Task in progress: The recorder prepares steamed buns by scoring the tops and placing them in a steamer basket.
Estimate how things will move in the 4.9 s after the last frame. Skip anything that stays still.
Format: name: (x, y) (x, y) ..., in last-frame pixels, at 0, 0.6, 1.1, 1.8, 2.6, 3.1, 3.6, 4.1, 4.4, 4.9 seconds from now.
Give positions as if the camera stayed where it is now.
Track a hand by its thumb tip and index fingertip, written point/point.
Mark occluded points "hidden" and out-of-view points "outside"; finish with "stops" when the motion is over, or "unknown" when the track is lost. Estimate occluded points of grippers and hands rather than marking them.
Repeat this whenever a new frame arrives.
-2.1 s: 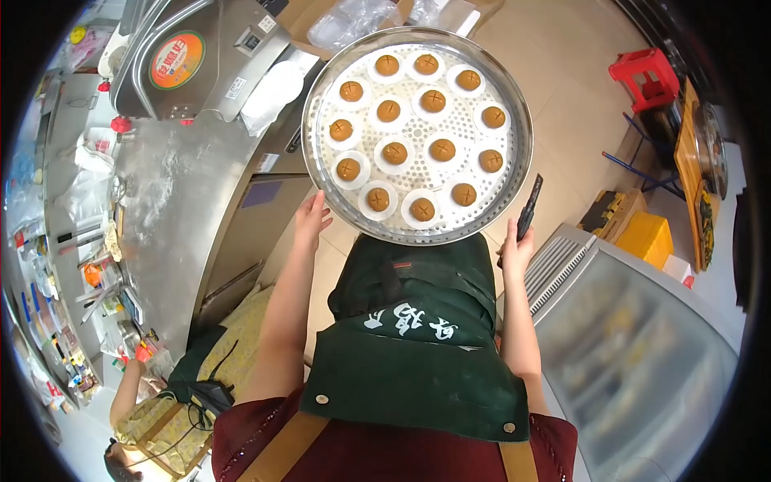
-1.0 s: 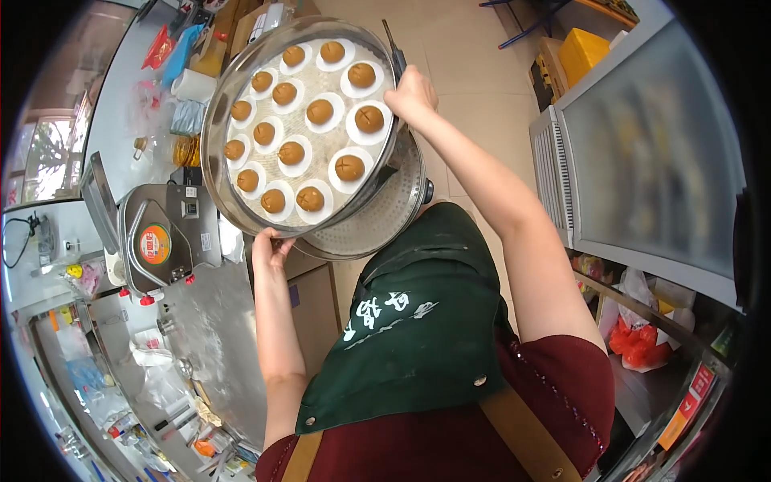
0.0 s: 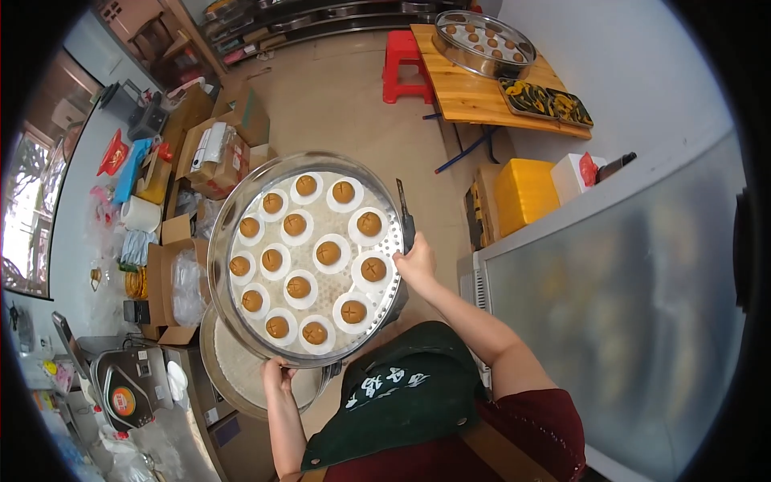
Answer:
round steel steamer tray of buns: (307, 259) (350, 134) (372, 62) (381, 36) (381, 56) (380, 53) (384, 51) (405, 41) (432, 38) (474, 46)
round steel steamer tray of buns: (483, 45) (483, 45) (483, 45) (483, 45) (480, 48) (480, 48) (480, 40) (486, 24) (482, 18) (500, 25)
black-handled knife: (406, 219) (443, 126) (445, 70) (433, 54) (469, 92) (455, 88) (454, 80) (455, 69) (446, 65) (452, 74)
brown dough bun on paper liner: hidden (490, 44) (490, 44) (490, 44) (490, 44) (489, 44) (489, 37) (497, 21) (495, 12) (511, 17)
brown dough bun on paper liner: hidden (506, 46) (506, 46) (506, 46) (506, 46) (505, 45) (504, 39) (516, 25) (513, 16) (527, 19)
brown dough bun on paper liner: hidden (515, 59) (515, 59) (515, 59) (515, 59) (514, 58) (512, 51) (525, 38) (520, 31) (541, 36)
brown dough bun on paper liner: hidden (515, 68) (515, 68) (515, 68) (515, 68) (514, 66) (511, 59) (522, 46) (516, 41) (542, 48)
left hand: (282, 360)/(282, 355) (300, 225)/(301, 221) (311, 119)/(313, 119) (329, 60)/(331, 62) (324, 56)/(328, 59) (325, 52)/(328, 55) (329, 47)/(333, 50) (351, 35)/(356, 38) (383, 36)/(388, 40) (437, 56)/(439, 57)
right hand: (397, 253)/(409, 246) (430, 147)/(440, 144) (430, 81)/(440, 82) (419, 57)/(424, 60) (477, 81)/(471, 92) (461, 84)/(465, 89) (464, 78)/(464, 80) (468, 67)/(469, 68) (458, 65)/(460, 65) (469, 76)/(469, 76)

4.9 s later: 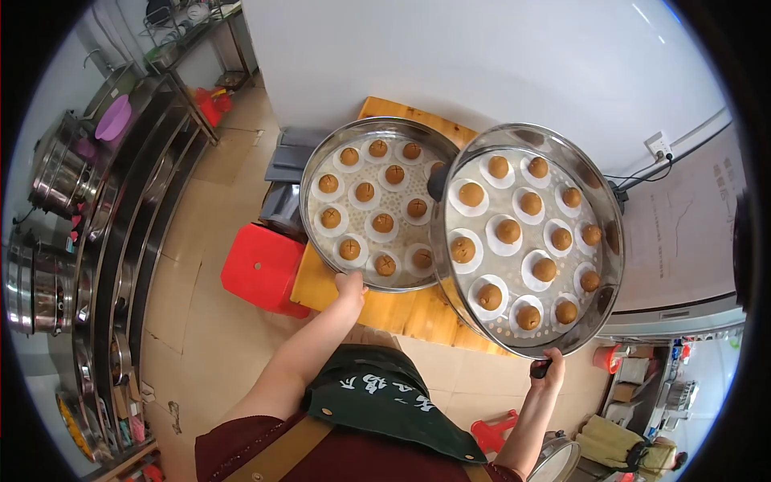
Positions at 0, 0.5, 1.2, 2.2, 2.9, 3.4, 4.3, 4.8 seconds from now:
round steel steamer tray of buns: (379, 205) (379, 280) stops
round steel steamer tray of buns: (530, 241) (447, 199) (405, 191) (405, 198) (405, 198) (407, 202) (415, 199) (412, 197)
black-handled knife: (540, 369) (503, 314) (490, 300) (489, 302) (491, 295) (482, 307) (513, 287) (510, 305)
brown dough bun on paper liner: (530, 202) (436, 167) (394, 161) (395, 166) (394, 165) (396, 168) (409, 165) (403, 165)
brown dough bun on paper liner: (537, 167) (434, 135) (393, 128) (392, 131) (391, 130) (396, 131) (408, 129) (399, 129)
brown dough bun on paper liner: (571, 196) (473, 149) (430, 139) (430, 141) (428, 141) (432, 145) (442, 145) (441, 142)
brown dough bun on paper liner: (590, 234) (504, 174) (462, 160) (461, 164) (462, 162) (464, 169) (473, 170) (472, 167)
left hand: (360, 273)/(358, 268) (381, 230)/(364, 222) (357, 246)/(329, 226) (347, 234)/(346, 223) (353, 238)/(356, 232) (347, 238)/(347, 229) (349, 216)/(324, 214) (286, 207)/(286, 202)
right hand: (547, 348)/(551, 352) (503, 292)/(507, 295) (488, 279)/(494, 284) (488, 282)/(493, 286) (488, 274)/(495, 277) (481, 284)/(486, 289) (509, 270)/(511, 273) (514, 296)/(506, 294)

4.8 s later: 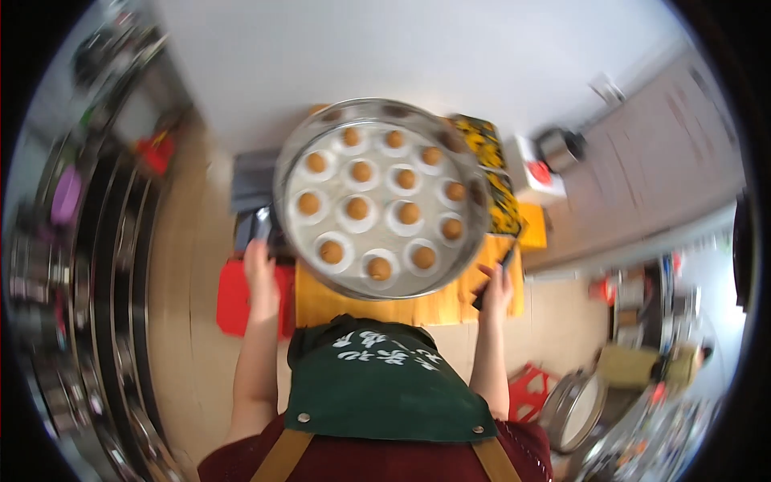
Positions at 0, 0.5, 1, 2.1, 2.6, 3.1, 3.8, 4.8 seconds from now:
black-handled knife: (496, 275) (485, 274) (502, 261) (367, 195) (365, 200) (363, 196) (383, 197) (365, 201)
left hand: (257, 246)/(254, 240) (218, 203)/(222, 210) (275, 185)/(273, 179) (348, 192)/(341, 169) (352, 191)/(348, 176) (352, 188)/(350, 176) (358, 189)/(345, 171) (351, 190)/(347, 176)
right hand: (498, 266)/(490, 265) (473, 284)/(474, 280) (499, 271)/(492, 271) (369, 214)/(377, 212) (368, 218)/(377, 214) (365, 217)/(374, 214) (383, 217)/(390, 213) (368, 221)/(376, 220)

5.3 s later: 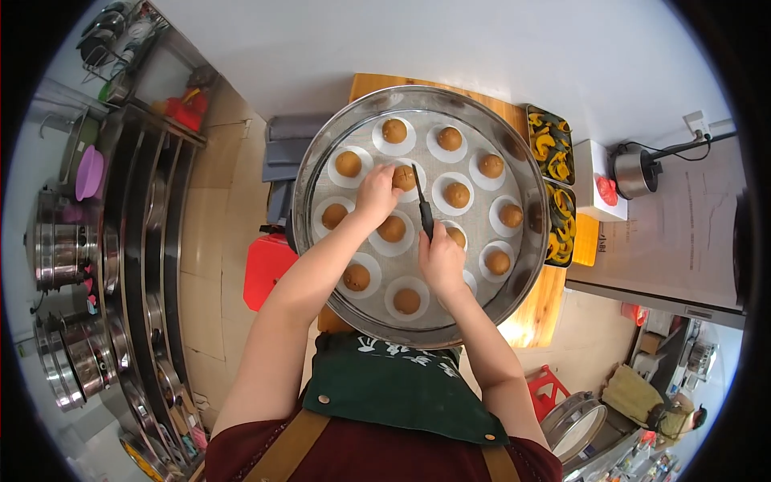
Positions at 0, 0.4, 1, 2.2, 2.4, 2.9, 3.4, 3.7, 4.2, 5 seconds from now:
black-handled knife: (424, 208) (416, 158) (409, 152) (428, 159) (427, 157) (411, 148) (412, 150) (450, 162) (452, 162) (445, 175)
left hand: (398, 188)/(394, 167) (383, 148)/(381, 126) (395, 143)/(390, 123) (403, 143)/(384, 120) (400, 142)/(394, 114) (397, 144)/(391, 124) (397, 144)/(394, 127) (396, 141)/(393, 119) (439, 147)/(445, 132) (437, 144)/(444, 133)
right hand: (423, 234)/(435, 223) (417, 181)/(427, 178) (413, 171)/(421, 166) (431, 181)/(437, 170) (431, 179)/(436, 167) (416, 168)/(422, 162) (416, 170)/(424, 165) (445, 187)/(453, 182) (447, 178)/(460, 164) (439, 194)/(457, 180)

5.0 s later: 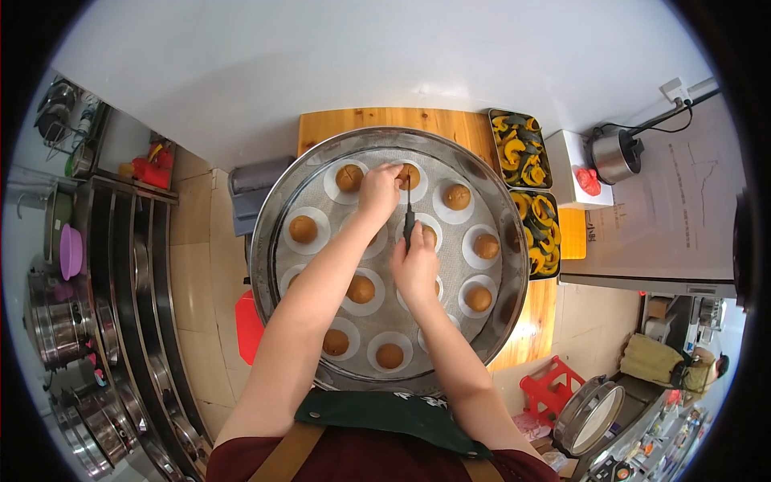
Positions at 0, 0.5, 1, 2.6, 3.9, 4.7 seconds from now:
black-handled knife: (408, 217) (432, 211) (420, 206) (424, 200) (423, 204) (412, 200)
left hand: (396, 180)/(402, 167) (411, 184)/(401, 165) (402, 184)/(408, 158) (387, 159)/(380, 145) (399, 161)/(386, 153) (400, 182)/(404, 164)
right hand: (405, 239)/(422, 220) (425, 234)/(442, 215) (414, 230)/(431, 211) (417, 220)/(433, 204) (419, 224)/(432, 207) (407, 221)/(421, 205)

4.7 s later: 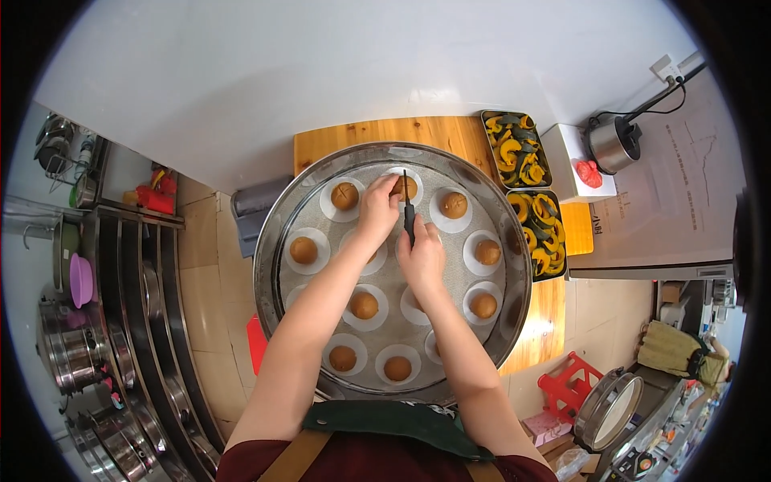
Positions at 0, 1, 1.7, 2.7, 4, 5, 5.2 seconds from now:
black-handled knife: (408, 212) (445, 229) (453, 223) (472, 246) (457, 227) (428, 274) (419, 270)
left hand: (396, 195)/(398, 176) (396, 193)/(399, 174) (445, 207)/(452, 193) (458, 218)/(444, 191) (444, 210)/(449, 192) (411, 251)/(420, 231) (411, 251)/(421, 232)
right hand: (405, 234)/(418, 217) (438, 253)/(453, 235) (446, 245)/(461, 231) (464, 268)/(481, 251) (451, 250)/(464, 236) (418, 297)/(438, 278) (407, 291)/(429, 273)

